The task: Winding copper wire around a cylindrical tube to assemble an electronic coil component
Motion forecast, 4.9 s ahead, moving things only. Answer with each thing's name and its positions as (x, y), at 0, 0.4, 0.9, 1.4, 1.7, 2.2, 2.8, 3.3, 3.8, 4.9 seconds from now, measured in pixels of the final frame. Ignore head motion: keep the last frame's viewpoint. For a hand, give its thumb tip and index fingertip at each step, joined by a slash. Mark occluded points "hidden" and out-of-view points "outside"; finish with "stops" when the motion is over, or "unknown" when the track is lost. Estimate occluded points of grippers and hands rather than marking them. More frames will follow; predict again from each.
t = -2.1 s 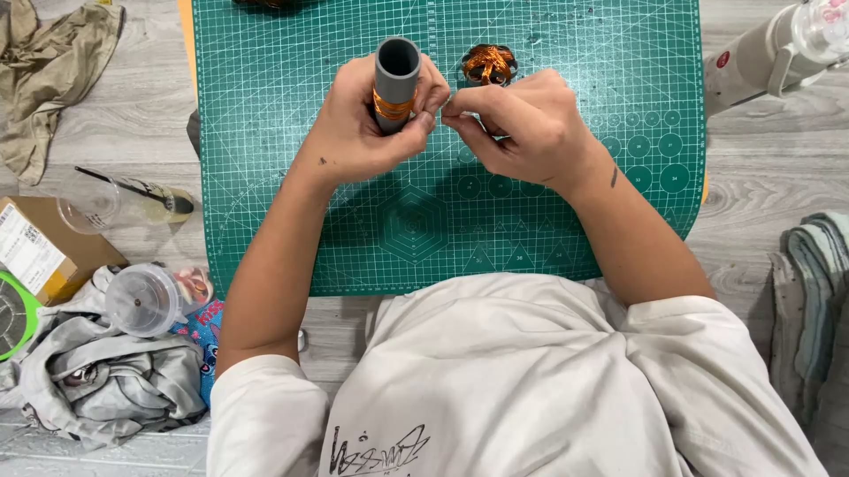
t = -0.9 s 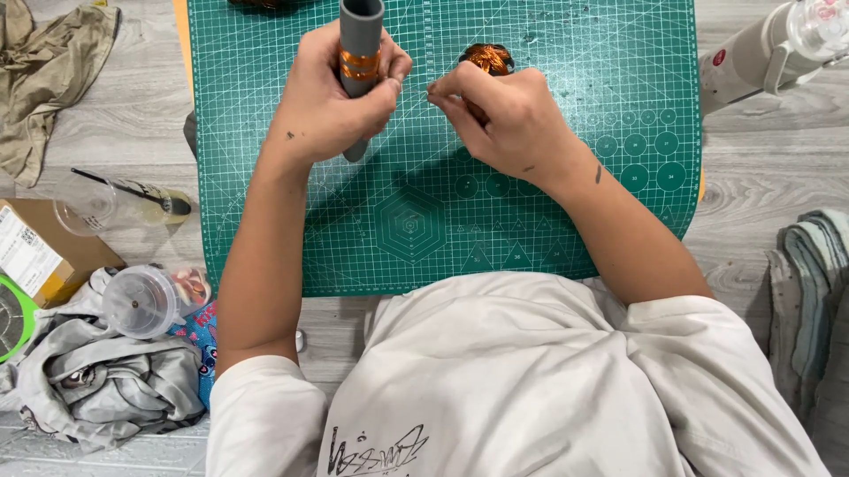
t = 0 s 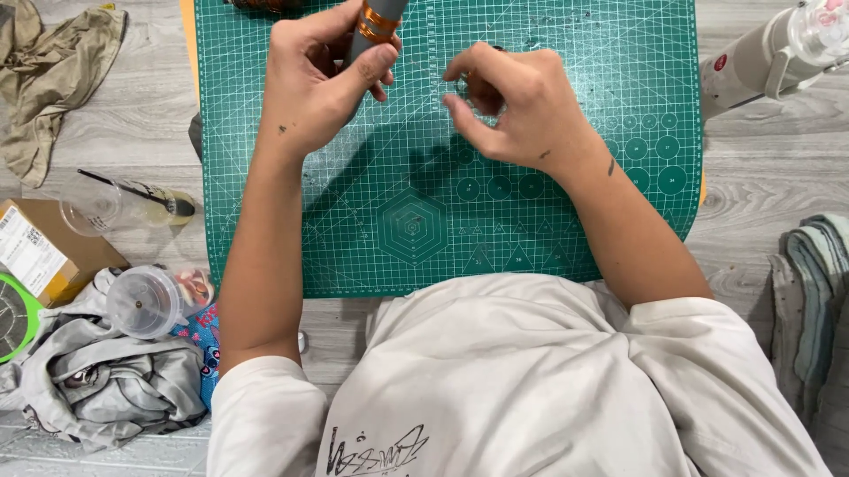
gray tube with copper winding: (370, 34) (413, 66) (406, 57) (376, 39) (406, 79) (442, 143) (428, 136) (391, 62) (411, 133) (394, 43)
thin copper wire strand: (427, 73) (430, 77) (434, 81) (416, 103) (415, 113) hidden hidden hidden hidden hidden
left hand: (398, 48)/(401, 38) (431, 89)/(441, 41) (426, 78)/(432, 31) (395, 69)/(399, 3) (395, 105)/(413, 52) (432, 167)/(437, 132) (416, 156)/(418, 132) (403, 92)/(376, 55) (414, 163)/(408, 125) (401, 62)/(388, 57)
right hand: (450, 98)/(454, 87) (430, 101)/(437, 71) (437, 91)/(461, 74) (421, 118)/(415, 123) (424, 122)/(424, 117) (463, 86)/(456, 92) (457, 103)/(456, 112) (434, 131)/(436, 138) (442, 132)/(438, 124) (458, 98)/(452, 98)

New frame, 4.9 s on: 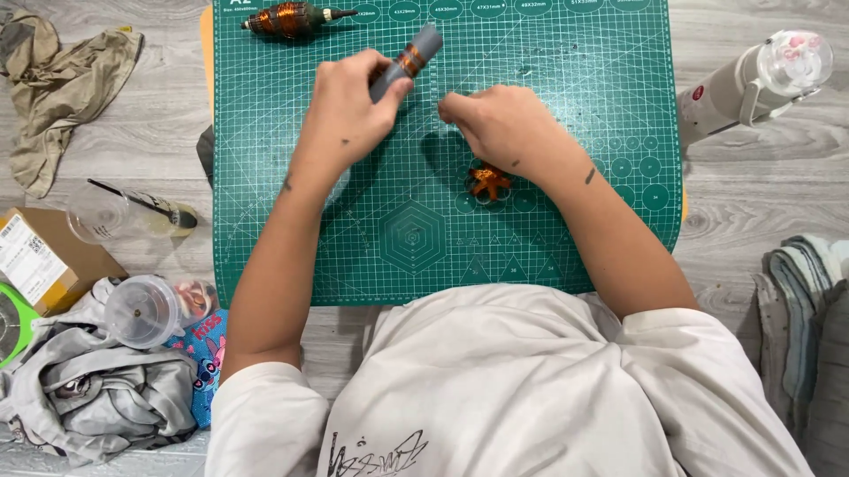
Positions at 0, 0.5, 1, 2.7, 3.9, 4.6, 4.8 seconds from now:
gray tube with copper winding: (401, 69) (410, 93) (411, 92) (368, 74) (368, 74) (393, 66) (389, 57)
left hand: (408, 85)/(396, 80) (411, 115)/(386, 112) (413, 115)/(388, 111) (224, 152)/outside (335, 252)/(334, 186) (401, 85)/(382, 59) (394, 75)/(379, 52)
right hand: (458, 118)/(453, 118) (449, 120)/(464, 124) (444, 121)/(446, 101) unknown

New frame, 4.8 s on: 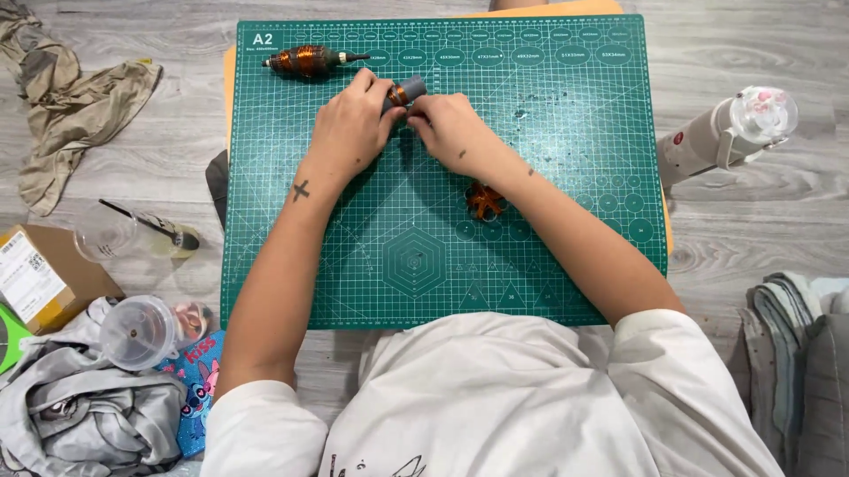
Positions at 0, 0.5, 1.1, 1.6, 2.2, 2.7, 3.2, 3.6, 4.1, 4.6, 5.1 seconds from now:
gray tube with copper winding: (398, 95) (358, 67) (422, 124) (444, 129) (427, 149) (428, 129) (420, 106) (417, 105) (418, 117) (412, 115) (402, 114)
left hand: (401, 111)/(388, 91) (378, 82)/(371, 62) (419, 143)/(425, 110) (450, 151)/(448, 112) (427, 163)/(427, 152) (445, 153)/(436, 116) (435, 124)/(416, 102) (440, 123)/(429, 116) (449, 133)/(437, 118) (440, 127)/(434, 126) (432, 128)/(427, 125)
right hand: (411, 117)/(416, 131) (425, 129)/(423, 136) (441, 129)/(438, 131) (466, 123)/(441, 116) (440, 147)/(440, 148) (462, 133)/(458, 141) (452, 126)/(446, 130) (447, 123)/(453, 135) (450, 131)/(444, 134) (453, 132)/(449, 140) (449, 131)/(455, 131)

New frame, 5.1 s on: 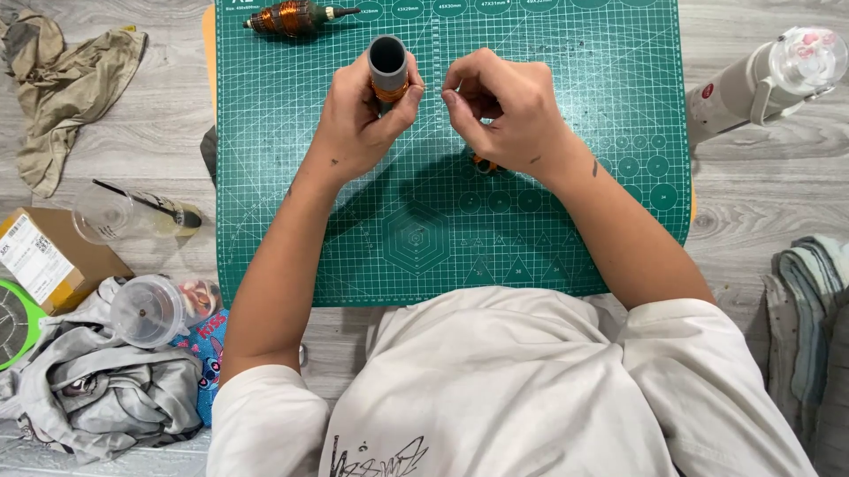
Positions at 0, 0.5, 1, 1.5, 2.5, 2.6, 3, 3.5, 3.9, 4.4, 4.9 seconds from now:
gray tube with copper winding: (387, 74) (396, 59) (405, 90) (395, 76) (392, 85) (394, 82) (394, 86) (384, 67) (326, 42) (270, 33) (260, 29)
thin copper wire strand: (435, 89) (435, 83) (432, 94) (430, 91) (431, 97) (432, 96) (423, 112) (414, 116) (400, 68) (382, 52) (383, 59)
left hand: (425, 90)/(420, 87) (421, 84)/(426, 70) (449, 109)/(428, 99) (425, 93)/(422, 87) (422, 107)/(419, 106) (420, 104)/(420, 106) (412, 115)/(415, 115) (401, 88)/(383, 84) (357, 49)/(353, 55) (296, 16)/(297, 22) (285, 12)/(289, 22)
right hand: (446, 93)/(452, 93) (444, 91)/(447, 88) (438, 102)/(438, 96) (444, 95)/(443, 97) (438, 100)/(451, 96) (439, 94)/(453, 98) (425, 119)/(434, 114) (431, 128)/(434, 123) (450, 90)/(453, 88) (448, 81)/(457, 82) (450, 81)/(453, 82)

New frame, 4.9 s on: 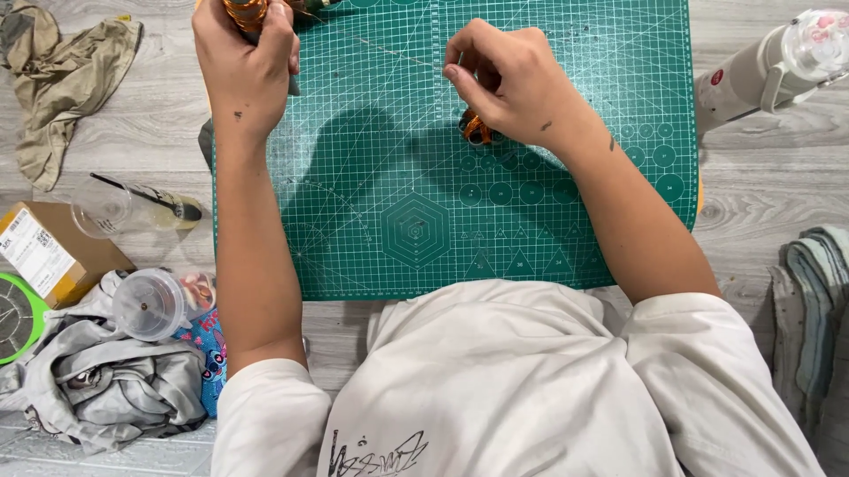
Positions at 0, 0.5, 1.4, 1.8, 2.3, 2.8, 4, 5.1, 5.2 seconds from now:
gray tube with copper winding: (249, 16) (395, 65) (414, 99) (426, 113) (393, 49) (379, 67) (381, 83) (377, 71) (379, 72)
thin copper wire strand: (378, 46) (417, 81) hidden hidden (426, 71) (412, 93) (431, 94) (428, 83) (427, 85)
left hand: outside/(279, 7) (412, 85)/(397, 87) (416, 117)/(410, 93) (431, 135)/(428, 89) (413, 68)/(392, 45) (435, 77)/(397, 78) (434, 92)/(416, 88) (411, 82)/(411, 81) (415, 84)/(412, 84)
right hand: (448, 69)/(452, 70) (425, 91)/(406, 80) (447, 87)/(438, 89) (462, 68)/(458, 79) (453, 84)/(446, 90) (440, 106)/(442, 115) (452, 102)/(448, 108) (447, 88)/(447, 84) (444, 90)/(448, 82)

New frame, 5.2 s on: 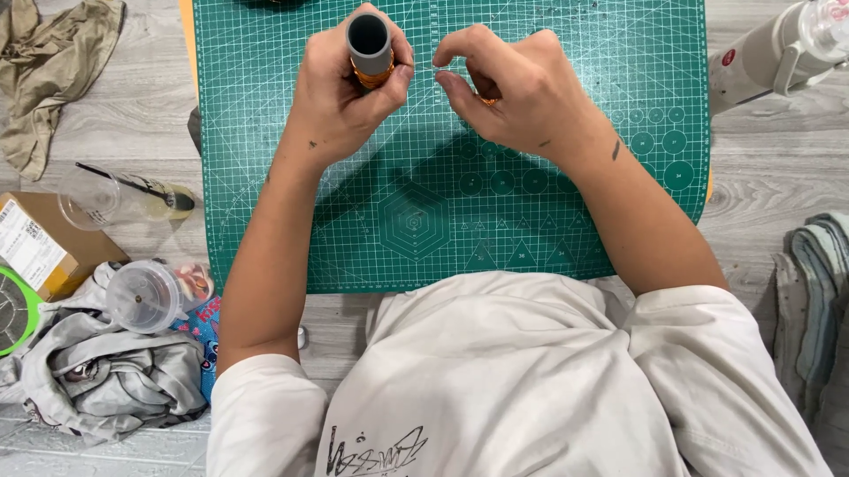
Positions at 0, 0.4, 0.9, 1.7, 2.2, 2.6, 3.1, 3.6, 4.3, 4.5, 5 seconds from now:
gray tube with copper winding: (371, 54) (383, 63) (386, 55) (394, 66) (381, 59) stops
thin copper wire strand: (424, 68) (423, 72) (426, 70) (425, 79) (427, 77) (432, 73) (435, 76) (427, 82) stops
right hand: (443, 73)/(447, 64) (432, 79)/(436, 71) (444, 71)/(439, 75) (438, 81)/(437, 90) (440, 77)/(446, 79) (448, 71)/(455, 69) (437, 78)/(444, 72) (432, 78)/(441, 77) stops

